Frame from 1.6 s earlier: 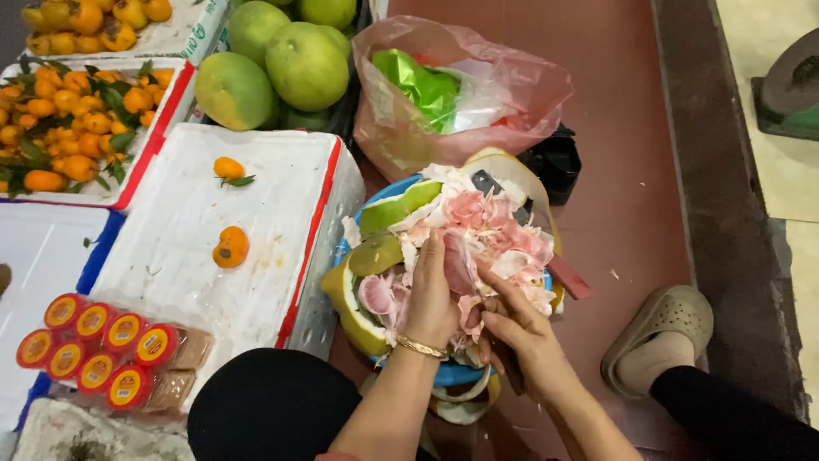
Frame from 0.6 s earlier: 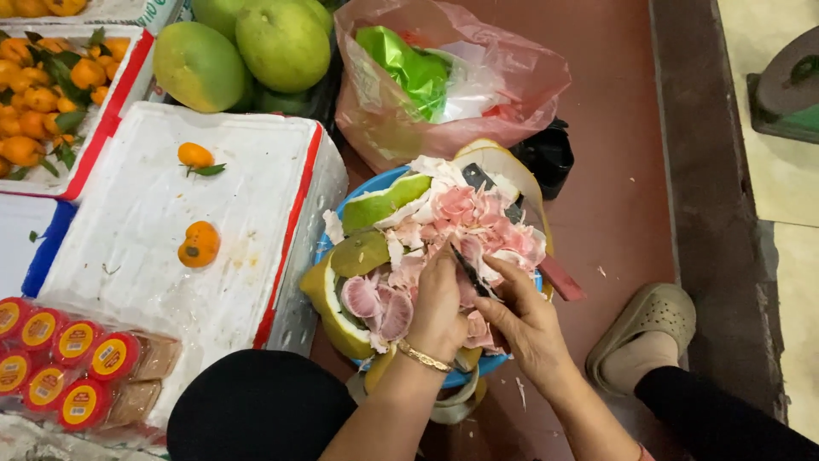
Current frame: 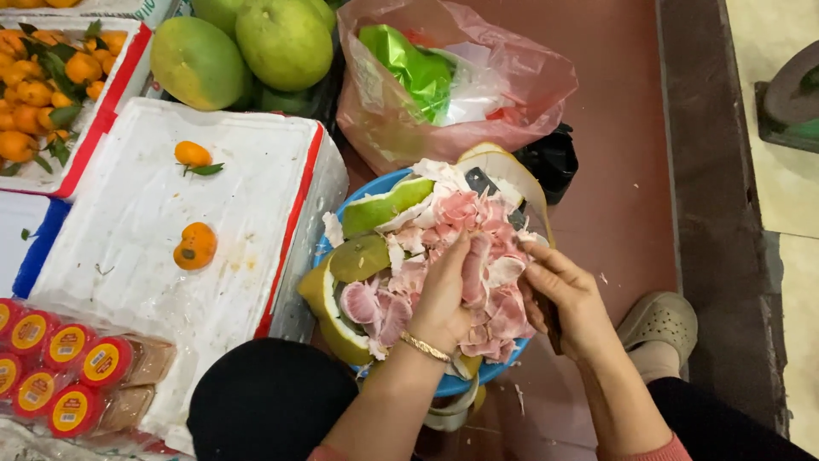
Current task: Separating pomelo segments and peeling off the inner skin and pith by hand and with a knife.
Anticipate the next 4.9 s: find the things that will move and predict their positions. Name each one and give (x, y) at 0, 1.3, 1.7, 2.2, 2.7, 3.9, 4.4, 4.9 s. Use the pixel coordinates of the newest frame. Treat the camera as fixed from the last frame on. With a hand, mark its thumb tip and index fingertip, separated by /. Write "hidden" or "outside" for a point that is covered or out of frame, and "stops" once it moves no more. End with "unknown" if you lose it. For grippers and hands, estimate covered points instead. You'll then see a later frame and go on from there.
pink pomelo segment: (475, 269) (473, 207) (467, 211) (470, 216) (466, 229) (472, 268) (462, 237) (473, 227)
small dark knife: (544, 301) (492, 218) (501, 220) (496, 204) (488, 191) (523, 238) (498, 251) (498, 251)
left hand: (464, 224)/(472, 252) (455, 179)/(477, 192) (452, 172)/(468, 193) (453, 184)/(470, 210) (460, 196)/(466, 216) (500, 232)/(496, 265) (461, 180)/(475, 201) (466, 195)/(479, 204)
right hand: (532, 268)/(522, 246) (483, 258)/(481, 223) (497, 242)/(478, 222) (492, 251)/(488, 210) (483, 238)/(483, 204) (513, 229)/(506, 215) (465, 242)/(473, 231) (479, 235)/(480, 235)

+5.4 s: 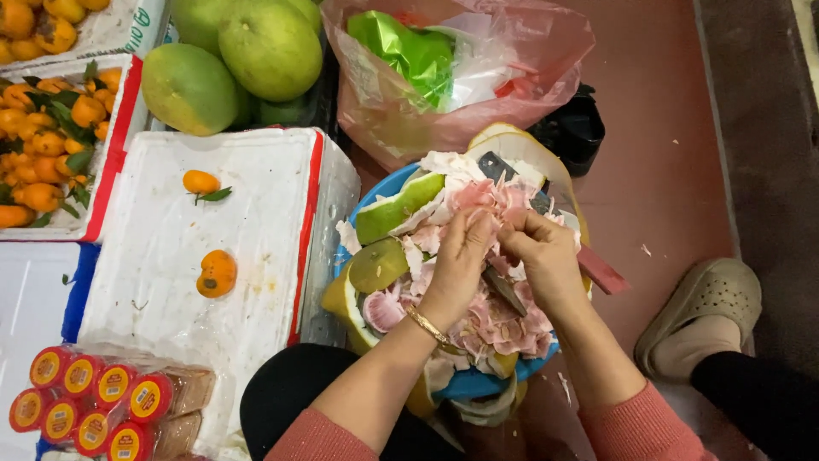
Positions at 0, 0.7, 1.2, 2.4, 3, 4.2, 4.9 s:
pink pomelo segment: (489, 230) (476, 241) (475, 242) (473, 251) (465, 237) (488, 222) (486, 218)
left hand: (487, 217)/(495, 208) (443, 212)/(459, 216) (471, 206)/(478, 219) (469, 210)/(476, 210) (460, 207)/(462, 213) (493, 216)/(481, 181) (493, 224)/(482, 191)
right hand: (498, 235)/(500, 238) (512, 234)/(508, 241) (486, 232)/(492, 237) (516, 230)/(521, 227) (495, 244)/(491, 239) (506, 207)/(508, 200) (515, 206)/(511, 202)

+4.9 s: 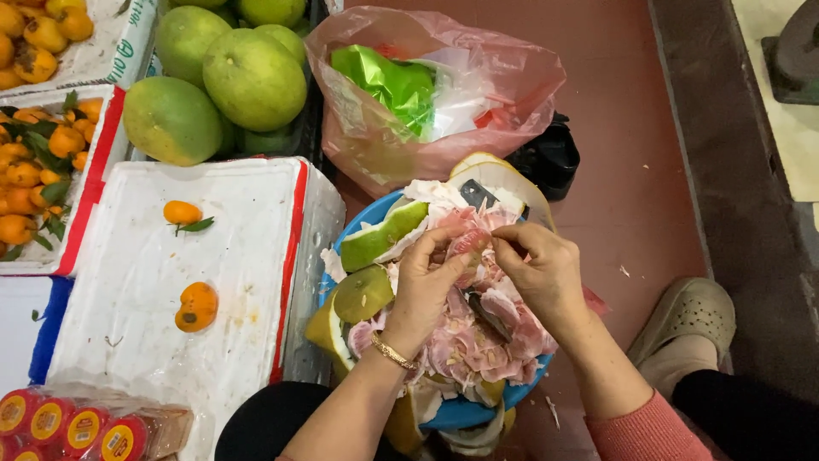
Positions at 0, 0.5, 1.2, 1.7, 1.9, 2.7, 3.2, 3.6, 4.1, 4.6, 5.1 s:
pink pomelo segment: (467, 248) (466, 237) (469, 253) (476, 250) (461, 249) (438, 253) (451, 250) (450, 241) (430, 255) (438, 251) (447, 252)
left hand: (473, 255)/(462, 223) (469, 250)/(469, 221) (462, 243)/(479, 231) (463, 236)/(479, 227) (440, 216)/(463, 207) (424, 226)/(431, 211) (422, 221)/(439, 219) (450, 224)/(451, 219) (414, 222)/(439, 222) (435, 224)/(443, 197) (437, 225)/(444, 221)
right hand: (494, 236)/(491, 233) (498, 245)/(491, 248) (494, 251)/(490, 249) (485, 254)/(484, 253) (483, 253)/(484, 260) (453, 270)/(456, 268) (473, 265)/(475, 264) (467, 255)/(472, 257) (488, 272)/(513, 226) (467, 254)/(472, 245) (453, 245)/(457, 244)

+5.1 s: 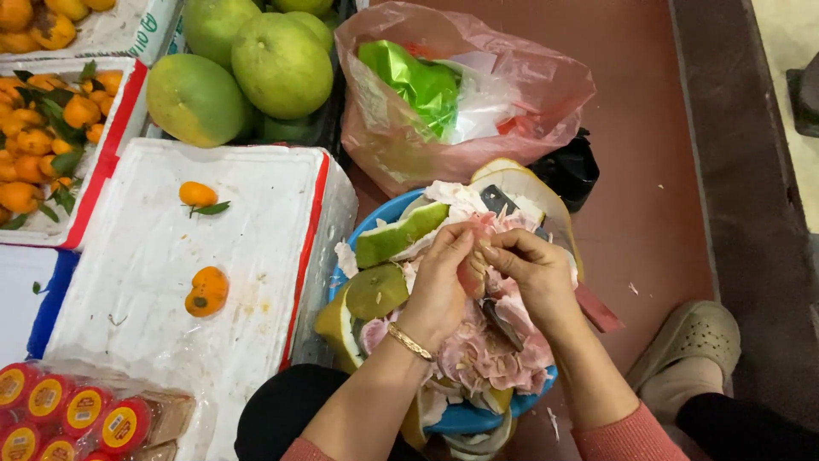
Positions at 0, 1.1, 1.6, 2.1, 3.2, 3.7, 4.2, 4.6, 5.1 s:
left hand: (467, 227)/(473, 224) (460, 222)/(467, 222) (460, 219)/(466, 217) (459, 216)/(465, 216) (459, 212)/(464, 206) (471, 222)/(478, 217) (477, 228)/(483, 226) (451, 226)/(458, 226) (450, 220)/(453, 219)
right hand: (483, 249)/(486, 249) (490, 252)/(496, 236) (489, 254)/(491, 239) (485, 258)/(489, 250) (477, 269)/(483, 259) (476, 260)/(482, 260) (478, 277)/(486, 275) (488, 263)/(488, 263) (471, 276)/(481, 260)

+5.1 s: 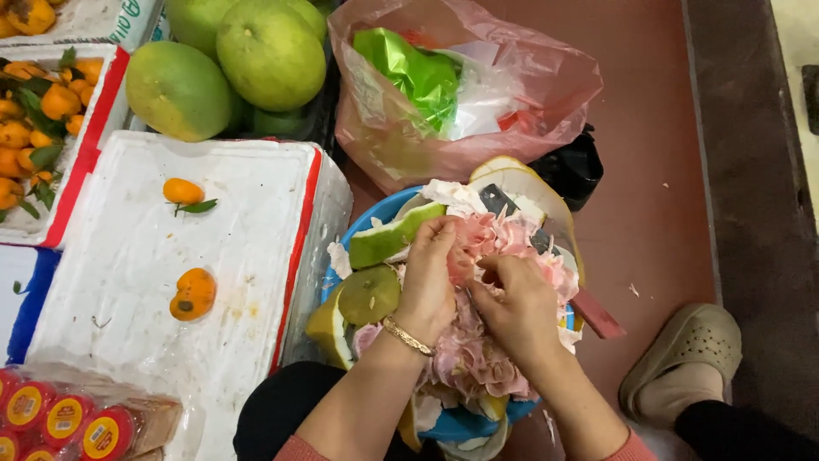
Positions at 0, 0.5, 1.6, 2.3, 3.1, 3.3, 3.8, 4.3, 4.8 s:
pink pomelo segment: (461, 260) (460, 266) (463, 249) (401, 255) (415, 293) (423, 295) (433, 306) (434, 313) (432, 303)
small dark knife: (493, 330) (493, 330) (493, 330) (482, 310) (453, 423) outside (385, 435) outside (404, 402)
left hand: (448, 222)/(451, 221) (451, 230)/(453, 231) (449, 205)/(469, 199) (374, 209)/(410, 219) (396, 242)/(428, 254) (404, 250)/(440, 267) (419, 264)/(451, 279) (414, 258)/(448, 276) (411, 262)/(428, 277)
right hand: (469, 282)/(479, 266) (479, 289)/(484, 289) (470, 257)/(477, 239) (501, 324)/(502, 308) (479, 390)/(481, 324) (460, 413)/(453, 336) (453, 401)/(448, 345) (499, 373)/(483, 309) (458, 385)/(448, 334)

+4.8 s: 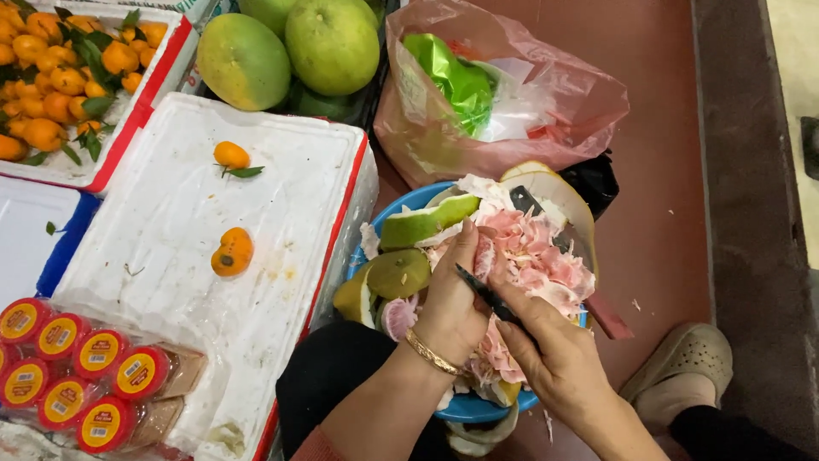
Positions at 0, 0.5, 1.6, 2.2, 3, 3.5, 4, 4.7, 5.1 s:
pink pomelo segment: (484, 260) (491, 272) (492, 278) (488, 265) (483, 257) (488, 273) (490, 270) (498, 277) (498, 277)
small dark knife: (495, 302) (567, 336) (522, 292) (520, 305) (496, 281) (597, 315) (512, 312) (502, 313) (500, 310)
left hand: (469, 221)/(481, 237) (471, 224)/(493, 219) (471, 232)/(490, 246) (471, 221)/(495, 236) (473, 232)/(491, 243) (478, 232)/(510, 241) (474, 240)/(499, 242) (480, 260)/(500, 256) (483, 262)/(496, 259)
right hand: (505, 330)/(499, 284) (555, 304)/(537, 268) (525, 309)/(514, 277) (529, 335)/(532, 269) (499, 313)/(501, 270) (591, 292)/(569, 267) (513, 337)/(499, 275) (500, 336)/(495, 277) (502, 336)/(496, 278)

